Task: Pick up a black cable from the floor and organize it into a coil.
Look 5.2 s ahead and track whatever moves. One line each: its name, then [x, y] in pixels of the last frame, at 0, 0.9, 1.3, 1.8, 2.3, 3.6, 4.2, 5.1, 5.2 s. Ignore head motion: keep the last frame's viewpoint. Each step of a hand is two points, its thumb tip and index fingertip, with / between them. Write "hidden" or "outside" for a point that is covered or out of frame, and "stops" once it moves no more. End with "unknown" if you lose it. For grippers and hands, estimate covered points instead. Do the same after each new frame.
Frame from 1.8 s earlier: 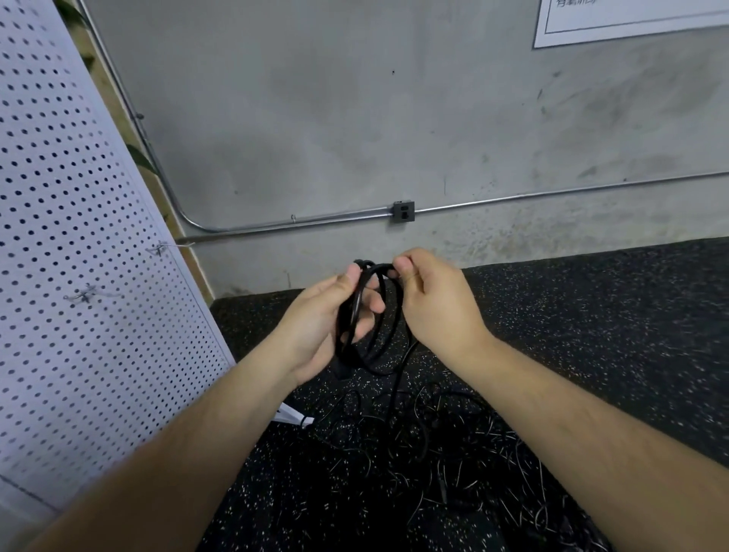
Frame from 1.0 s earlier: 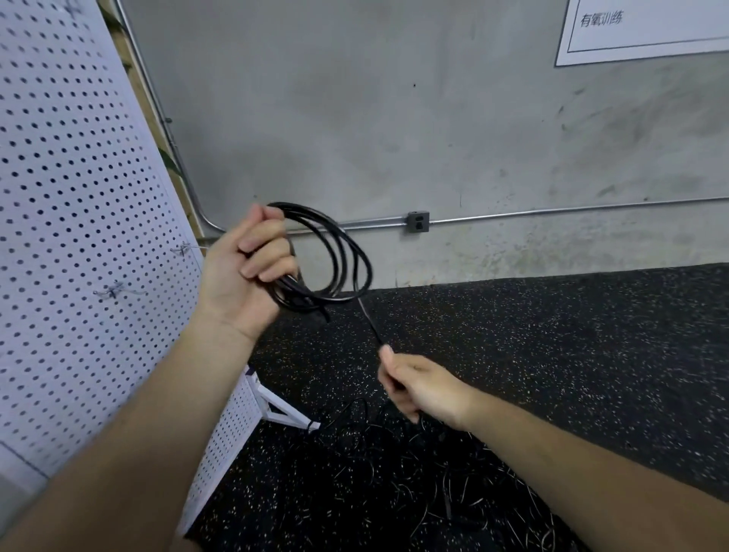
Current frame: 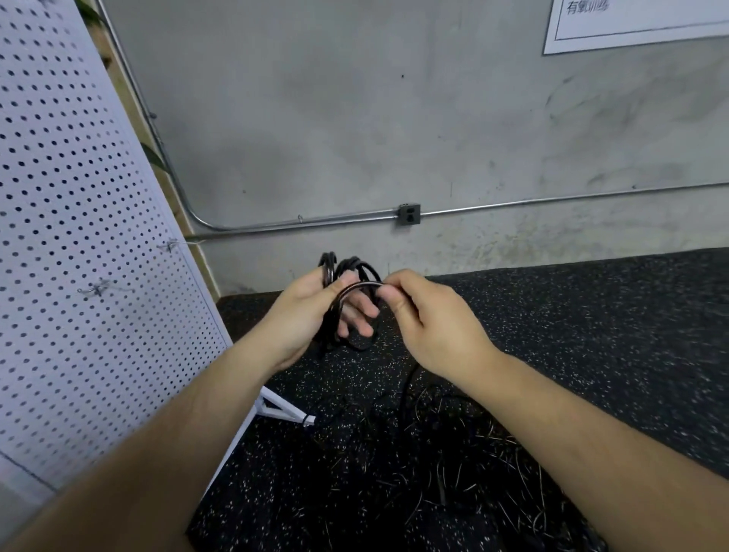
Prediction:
black power cable: [347, 298] [299, 252] [290, 283] [367, 313] [320, 245] [384, 333] [349, 285] [358, 322] [354, 316]
left hand: [353, 273]/[362, 285] [245, 201]/[252, 209] [282, 240]/[297, 256] [375, 278]/[379, 311] [259, 197]/[274, 210] [376, 284]/[390, 300] [313, 240]/[325, 250] [366, 271]/[394, 264] [359, 265]/[378, 261]
right hand: [383, 290]/[382, 293] [388, 353]/[400, 387] [355, 375]/[362, 371] [375, 288]/[407, 290] [442, 289]/[458, 312] [395, 274]/[423, 280] [388, 286]/[398, 295] [363, 347]/[361, 343] [368, 345]/[366, 344]

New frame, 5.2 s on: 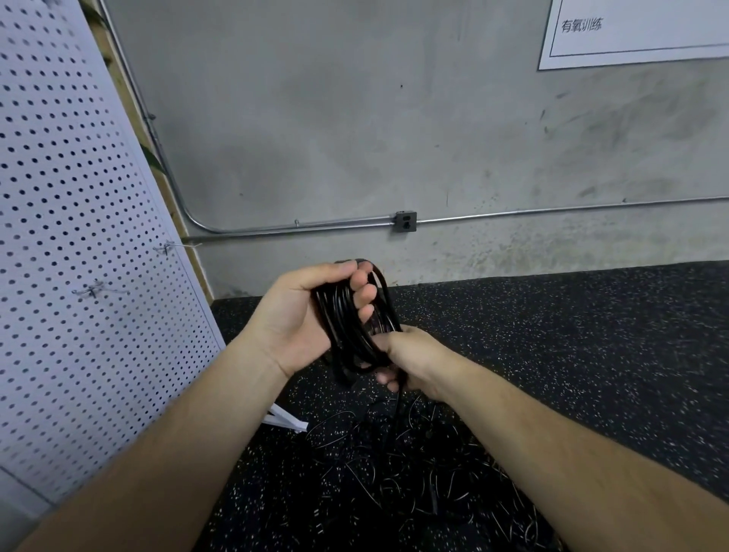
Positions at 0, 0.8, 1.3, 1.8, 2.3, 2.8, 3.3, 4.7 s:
black power cable: [351, 322] [363, 316] [368, 287] [358, 314] [349, 316] [363, 292] [353, 278] [393, 320]
left hand: [358, 272]/[376, 269] [341, 234]/[353, 260] [346, 258]/[372, 287] [353, 264]/[357, 282] [332, 246]/[335, 273] [365, 279]/[374, 292] [344, 250]/[348, 273] [377, 281]/[387, 302]
right hand: [364, 351]/[362, 350] [345, 339]/[337, 349] [377, 295]/[366, 301] [354, 326]/[350, 335] [346, 309]/[337, 335] [369, 305]/[353, 322] [367, 279]/[339, 309] [421, 253]/[425, 278]

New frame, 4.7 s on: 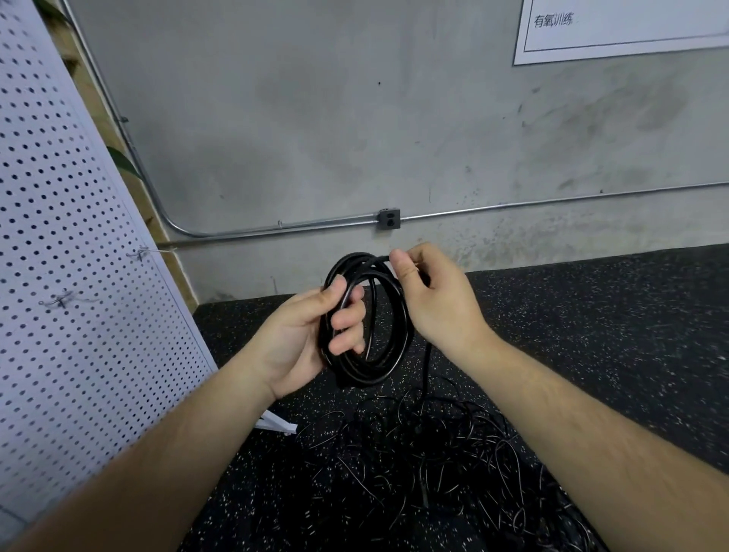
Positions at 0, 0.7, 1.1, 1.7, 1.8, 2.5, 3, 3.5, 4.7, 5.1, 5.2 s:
black power cable: [368, 319] [270, 266] [276, 273] [331, 313] [334, 315] [292, 276] [263, 272] [304, 303] [373, 327] [383, 325] [381, 338]
left hand: [350, 281]/[361, 301] [229, 234]/[237, 240] [258, 242]/[269, 255] [339, 292]/[356, 300] [339, 288]/[354, 308] [249, 233]/[258, 245] [225, 230]/[233, 244] [321, 284]/[321, 298] [381, 300]/[359, 325] [389, 316]/[381, 333] [375, 305]/[393, 339]
right hand: [394, 250]/[400, 275] [389, 367]/[392, 371] [357, 342]/[354, 348] [340, 300]/[347, 304] [336, 293]/[367, 299] [392, 305]/[393, 333] [368, 355]/[370, 366] [326, 351]/[322, 347] [383, 298]/[390, 300] [391, 285]/[405, 297] [389, 300]/[396, 302]

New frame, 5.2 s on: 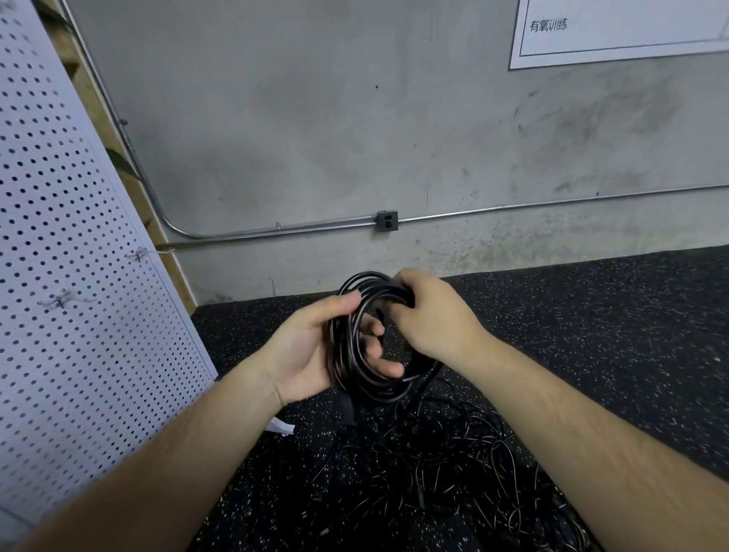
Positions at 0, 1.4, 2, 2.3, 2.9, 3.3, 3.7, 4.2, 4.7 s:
black power cable: [374, 337] [337, 357] [346, 319] [344, 325] [326, 325] [345, 326] [338, 332] [340, 314] [349, 300]
left hand: [367, 304]/[385, 337] [349, 297]/[348, 306] [326, 309]/[282, 318] [324, 311]/[314, 301] [308, 308]/[308, 312] [333, 313]/[313, 310] [339, 315]/[335, 299] [349, 315]/[325, 300] [353, 284]/[350, 275]
right hand: [383, 300]/[390, 302] [318, 431]/[326, 402] [340, 354]/[325, 334] [344, 356]/[345, 345] [303, 335]/[322, 355] [355, 330]/[366, 320] [297, 385]/[345, 268] [324, 343]/[371, 269] [340, 311]/[354, 294]

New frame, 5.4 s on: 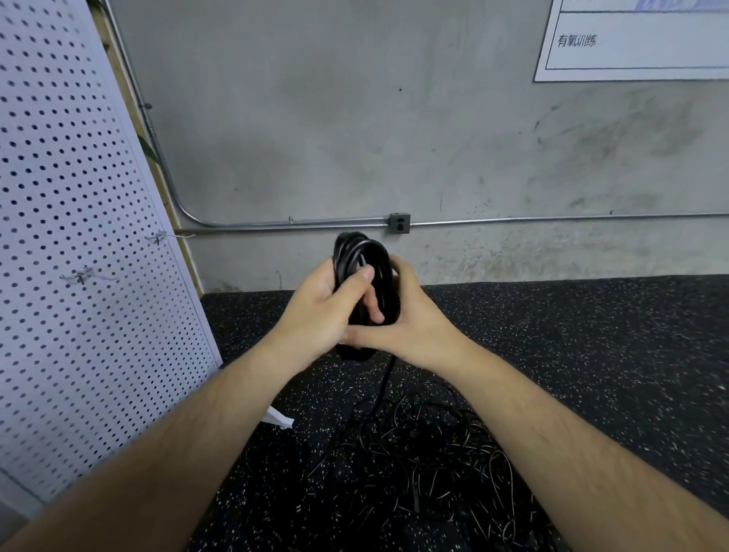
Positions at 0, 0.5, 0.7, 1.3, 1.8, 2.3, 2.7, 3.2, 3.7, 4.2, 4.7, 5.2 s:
black power cable: [366, 293] [306, 261] [298, 258] [332, 286] [376, 330] [352, 292] [308, 277] [322, 285] [335, 294] [355, 315] [385, 325] [375, 327]
left hand: [367, 269]/[370, 285] [300, 230]/[303, 252] [293, 230]/[301, 254] [347, 265]/[345, 270] [383, 274]/[386, 318] [345, 246]/[323, 267] [306, 239]/[299, 251] [329, 245]/[325, 265] [346, 259]/[351, 269] [380, 291]/[378, 302] [392, 278]/[379, 294] [386, 282]/[378, 291]
right hand: [339, 337]/[372, 267] [361, 399]/[358, 408] [359, 378]/[366, 388] [332, 376]/[382, 402] [391, 280]/[415, 278] [404, 325]/[405, 343] [392, 353]/[384, 370] [388, 322]/[392, 334] [389, 333]/[400, 347] [380, 314]/[377, 311] [413, 276]/[417, 285] [382, 340]/[386, 293]

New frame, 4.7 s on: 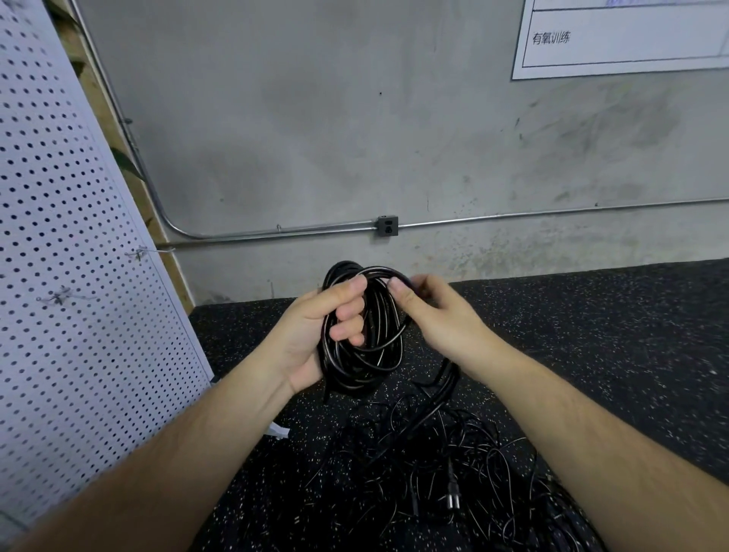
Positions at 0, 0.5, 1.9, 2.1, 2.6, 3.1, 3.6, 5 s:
black power cable: [363, 330] [354, 332] [326, 305] [299, 298] [303, 309] [313, 323] [334, 332] [321, 321]
left hand: [367, 283]/[354, 300] [361, 287]/[353, 296] [316, 250]/[311, 265] [283, 242]/[277, 257] [300, 258]/[299, 269] [338, 284]/[340, 290] [341, 286]/[350, 298] [301, 248]/[321, 276]
right hand: [389, 279]/[395, 288] [363, 345]/[365, 298] [351, 319]/[349, 333] [369, 339]/[368, 362] [365, 346]/[367, 371] [375, 304]/[365, 326] [449, 266]/[436, 271] [417, 321]/[409, 329]

